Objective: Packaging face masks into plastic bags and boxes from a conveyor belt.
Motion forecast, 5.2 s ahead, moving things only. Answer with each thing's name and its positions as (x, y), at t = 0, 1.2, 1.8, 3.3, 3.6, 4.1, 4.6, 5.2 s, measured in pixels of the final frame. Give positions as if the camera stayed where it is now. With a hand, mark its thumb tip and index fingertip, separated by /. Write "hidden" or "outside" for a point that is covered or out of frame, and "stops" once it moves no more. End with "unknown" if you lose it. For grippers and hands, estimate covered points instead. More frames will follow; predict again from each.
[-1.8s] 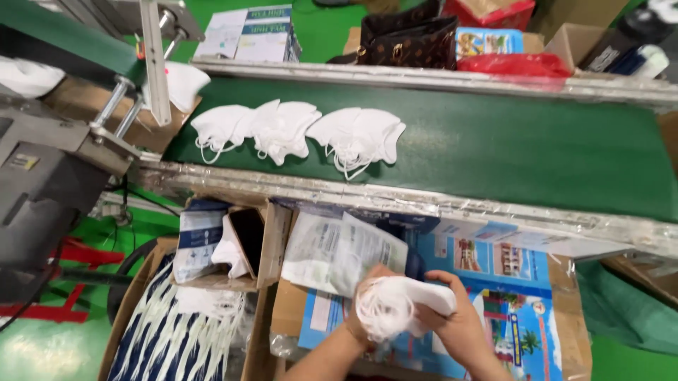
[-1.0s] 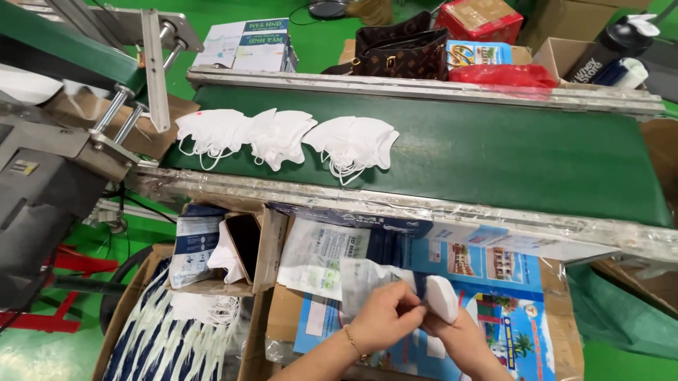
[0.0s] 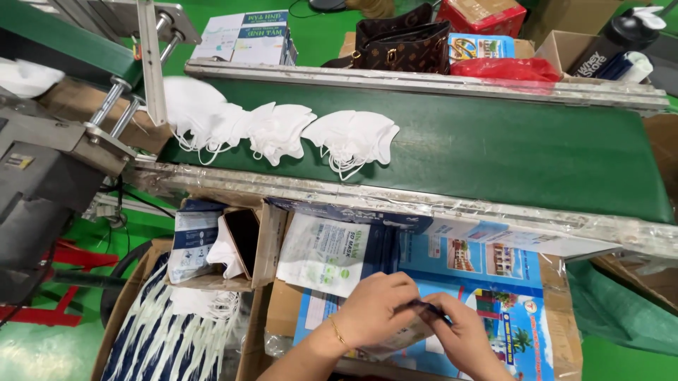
stack of white masks: (352, 138) (441, 207) (448, 301) (418, 319) (414, 298) (438, 298) hidden hidden
white and navy mask bag: (403, 327) (611, 144) (611, 144) hidden hidden hidden hidden hidden
white and navy mask bag: (333, 255) (333, 255) (333, 255) (326, 258) (361, 262) (391, 292) (402, 311) (411, 326)
left hand: (415, 313)/(414, 304) (416, 233)/(424, 227) (425, 314)/(447, 271) (371, 258)/(366, 257) (403, 295)/(394, 288) (416, 285)/(410, 270) (410, 279)/(405, 277) (409, 292)/(407, 286)
right hand: (427, 317)/(425, 310) (496, 281)/(489, 253) (439, 314)/(450, 283) (426, 331)/(425, 317) (424, 305)/(426, 287) (425, 316)/(418, 308) (426, 316)/(428, 304) (433, 315)/(433, 313)

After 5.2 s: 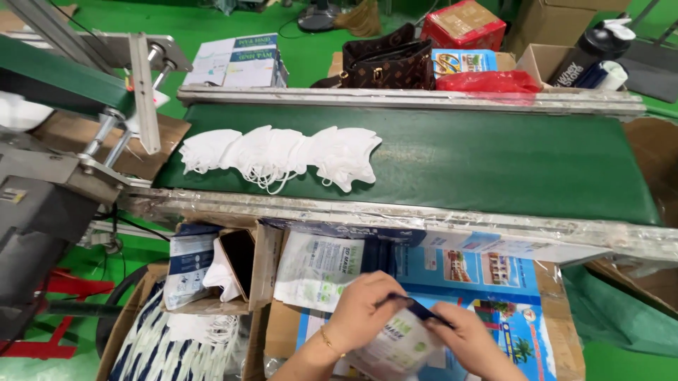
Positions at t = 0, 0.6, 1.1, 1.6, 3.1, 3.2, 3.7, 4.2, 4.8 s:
stack of white masks: (343, 156) (337, 146) (442, 271) (448, 309) (411, 312) (430, 300) (434, 308) hidden hidden
white and navy mask bag: (398, 339) (550, 202) (611, 197) stops
white and navy mask bag: (326, 271) (326, 271) (326, 271) (326, 271) (351, 278) (370, 268) (401, 321) (397, 328) (394, 334)
left hand: (400, 304)/(399, 299) (355, 170)/(344, 143) (429, 287)/(428, 246) (428, 313)/(450, 275) (403, 315)/(394, 303) (393, 299)/(386, 298) (402, 293)/(397, 276) (392, 286)/(387, 281) (400, 316)/(400, 307)
right hand: (429, 326)/(429, 323) (575, 242)/(541, 219) (460, 279)/(462, 253) (434, 324)/(442, 297) (413, 312)/(411, 300) (419, 310)/(427, 295) (423, 323)/(416, 317) (417, 332)/(417, 305) (422, 320)/(420, 316)

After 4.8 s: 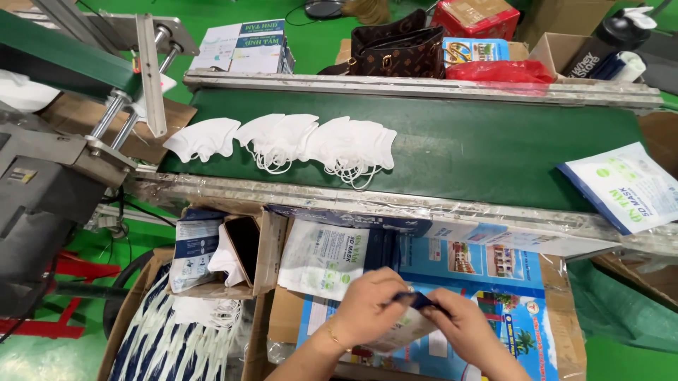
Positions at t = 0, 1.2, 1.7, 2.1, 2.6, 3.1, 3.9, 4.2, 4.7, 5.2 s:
stack of white masks: (349, 145) (359, 143) (462, 272) (447, 295) (446, 307) (443, 290) (433, 296) (427, 309) hidden hidden
white and navy mask bag: (403, 323) (561, 165) (561, 165) (561, 165) (561, 165) (561, 165) (561, 165) (561, 165) (561, 165) hidden
white and navy mask bag: (332, 259) (332, 259) (332, 259) (332, 259) (332, 259) (323, 264) (364, 281) (393, 324) (404, 344) (402, 325)
left hand: (406, 307)/(407, 298) (374, 172)/(365, 140) (440, 269)/(447, 244) (420, 325)/(439, 270) (415, 307)/(436, 278) (370, 273)/(365, 257) (410, 299)/(401, 299) (406, 285)/(403, 278) (414, 307)/(412, 302) (411, 303)/(406, 297)
right hand: (427, 312)/(425, 308) (458, 298)/(446, 291) (463, 281)/(463, 251) (435, 308)/(450, 277) (443, 311)/(440, 295) (454, 303)/(457, 285) (428, 299)/(424, 290) (418, 323)/(410, 311) (424, 323)/(423, 290) (424, 315)/(432, 317)

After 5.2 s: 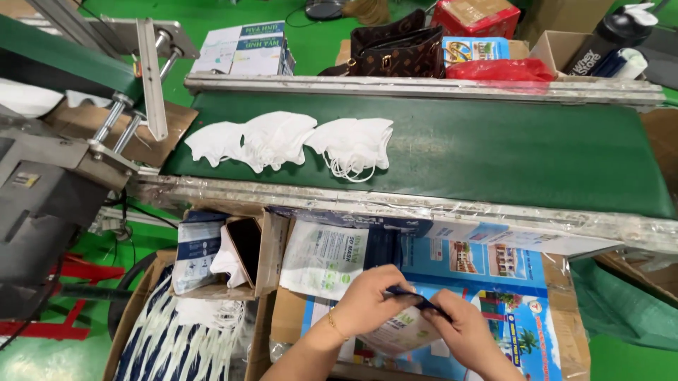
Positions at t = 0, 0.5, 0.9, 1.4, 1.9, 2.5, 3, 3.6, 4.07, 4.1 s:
stack of white masks: (352, 144) (354, 144) (391, 146) (446, 293) (458, 307) (445, 303) (448, 297) (429, 322) hidden hidden
white and navy mask bag: (403, 323) (560, 178) (622, 135) stops
white and navy mask bag: (332, 260) (332, 260) (332, 260) (332, 260) (332, 260) (324, 257) (384, 259) (397, 316) (391, 303) (392, 300)
left hand: (413, 301)/(408, 296) (376, 165)/(344, 131) (382, 157)/(380, 138) (428, 308)/(445, 256) (393, 272)/(403, 256) (367, 255)/(361, 258) (415, 302)/(407, 297) (419, 300)/(416, 300) (397, 274)/(396, 273) (390, 268)/(390, 268)
right hand: (427, 313)/(435, 315) (499, 279)/(480, 266) (475, 292)/(464, 277) (448, 313)/(459, 279) (475, 313)/(466, 300) (461, 315)/(452, 300) (446, 303)/(442, 287) (427, 338)/(422, 337) (426, 323)/(423, 311) (427, 323)/(423, 307)

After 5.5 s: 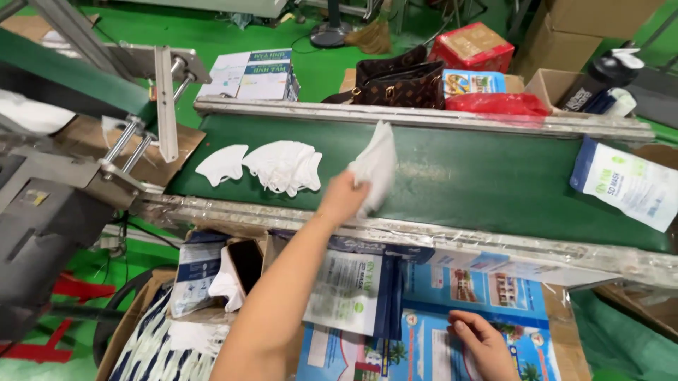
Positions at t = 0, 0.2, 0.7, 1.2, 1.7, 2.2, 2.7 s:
stack of white masks: (374, 167) (431, 259) (446, 314) (451, 333) (455, 305) (411, 325) (440, 320)
white and navy mask bag: (350, 291) (350, 291) (350, 291) (350, 291) (335, 278) (379, 276) (383, 300)
left hand: (369, 185)/(364, 178) (405, 269)/(413, 250) (418, 336)/(441, 281) (438, 342)/(459, 307) (384, 294)/(382, 276) (411, 316)/(401, 310) (418, 321)/(413, 316)
right hand: (459, 326)/(452, 315) (496, 298)/(480, 266) (440, 338)/(471, 286) (437, 341)/(437, 322) (465, 327)/(459, 300) (415, 338)/(424, 306) (426, 334)/(421, 331)

